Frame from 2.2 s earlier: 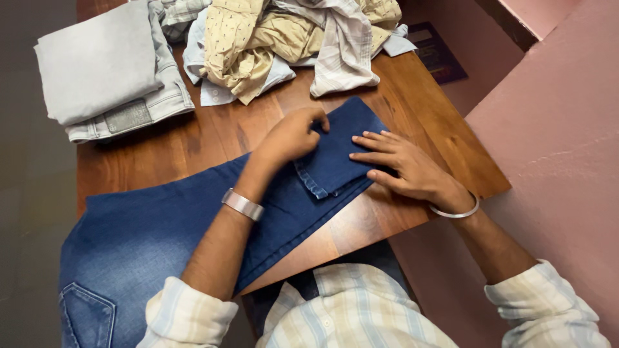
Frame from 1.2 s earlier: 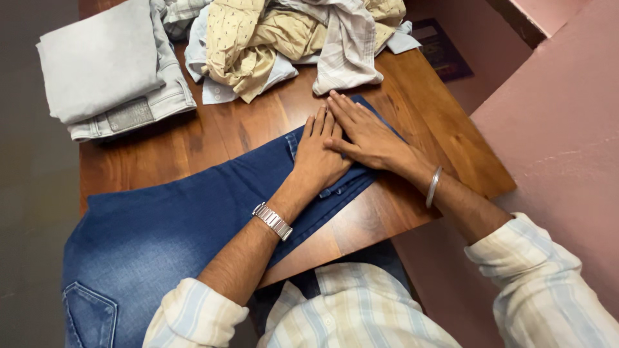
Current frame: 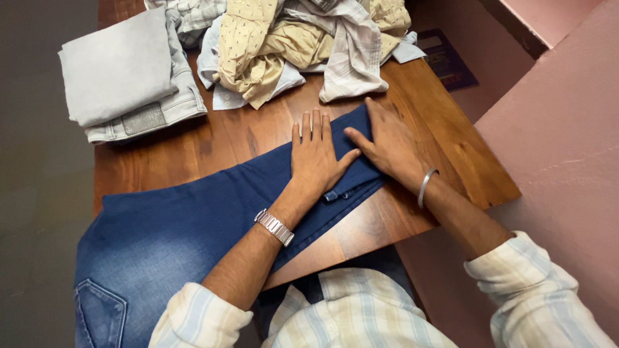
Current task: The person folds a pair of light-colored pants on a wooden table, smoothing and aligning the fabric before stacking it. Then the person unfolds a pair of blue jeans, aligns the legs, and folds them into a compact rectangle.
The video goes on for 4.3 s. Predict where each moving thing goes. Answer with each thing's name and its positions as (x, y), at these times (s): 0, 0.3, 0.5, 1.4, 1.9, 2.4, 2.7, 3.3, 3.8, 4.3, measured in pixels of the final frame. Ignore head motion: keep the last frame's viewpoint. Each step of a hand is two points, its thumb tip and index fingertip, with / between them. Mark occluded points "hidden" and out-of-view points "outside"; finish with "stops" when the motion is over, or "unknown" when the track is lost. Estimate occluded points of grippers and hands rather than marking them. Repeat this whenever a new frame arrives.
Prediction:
blue jeans: (218, 213) (219, 211) (226, 208) (260, 189) (258, 193) (254, 202) (252, 205) (231, 199) (223, 199) (231, 194)
left hand: (357, 152)/(323, 112) (360, 152)/(324, 114) (368, 147)/(331, 108) (387, 159)/(360, 116) (377, 151)/(361, 112) (295, 95)/(301, 113) (295, 142)/(295, 121) (296, 141)/(294, 126) (309, 143)/(298, 125) (320, 133)/(304, 117)
right hand: (348, 133)/(368, 100) (368, 121)/(383, 119) (375, 116)/(390, 113) (467, 89)/(440, 85) (410, 131)/(423, 107) (348, 187)/(329, 133) (308, 218)/(294, 166) (310, 174)/(310, 139) (325, 141)/(331, 108) (339, 125)/(337, 92)

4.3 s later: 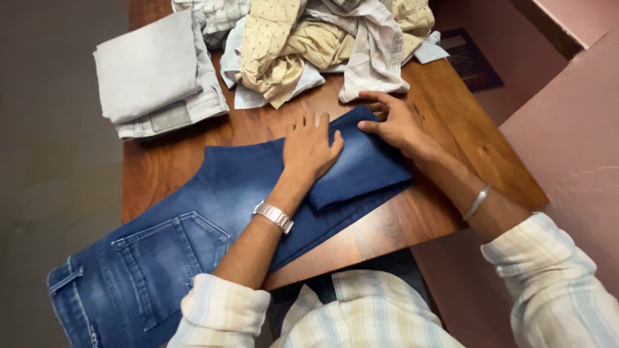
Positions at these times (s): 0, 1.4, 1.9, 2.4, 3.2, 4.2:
left hand: (340, 134)/(324, 117) (344, 153)/(340, 131) (354, 160)/(342, 135) (356, 161)/(348, 125) (356, 159)/(349, 125) (349, 163)/(344, 126)
right hand: (359, 126)/(358, 94) (335, 107)/(333, 95) (338, 119)/(340, 96) (353, 100)/(364, 66) (349, 102)/(348, 76) (321, 149)/(323, 105)

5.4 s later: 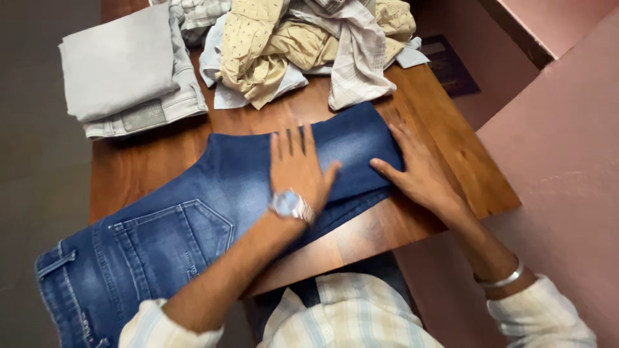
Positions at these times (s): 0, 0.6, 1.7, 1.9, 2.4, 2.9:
blue jeans: (247, 191) (287, 178) (252, 202) (260, 207) (256, 210) (254, 211)
left hand: (340, 166)/(306, 124) (411, 186)/(359, 138) (268, 158)/(260, 145) (266, 155)/(257, 126) (294, 157)/(265, 119) (281, 155)/(265, 120)
right hand: (372, 163)/(389, 124) (442, 123)/(447, 95) (300, 187)/(297, 142) (294, 187)/(300, 131) (297, 182)/(299, 133) (287, 208)/(285, 150)

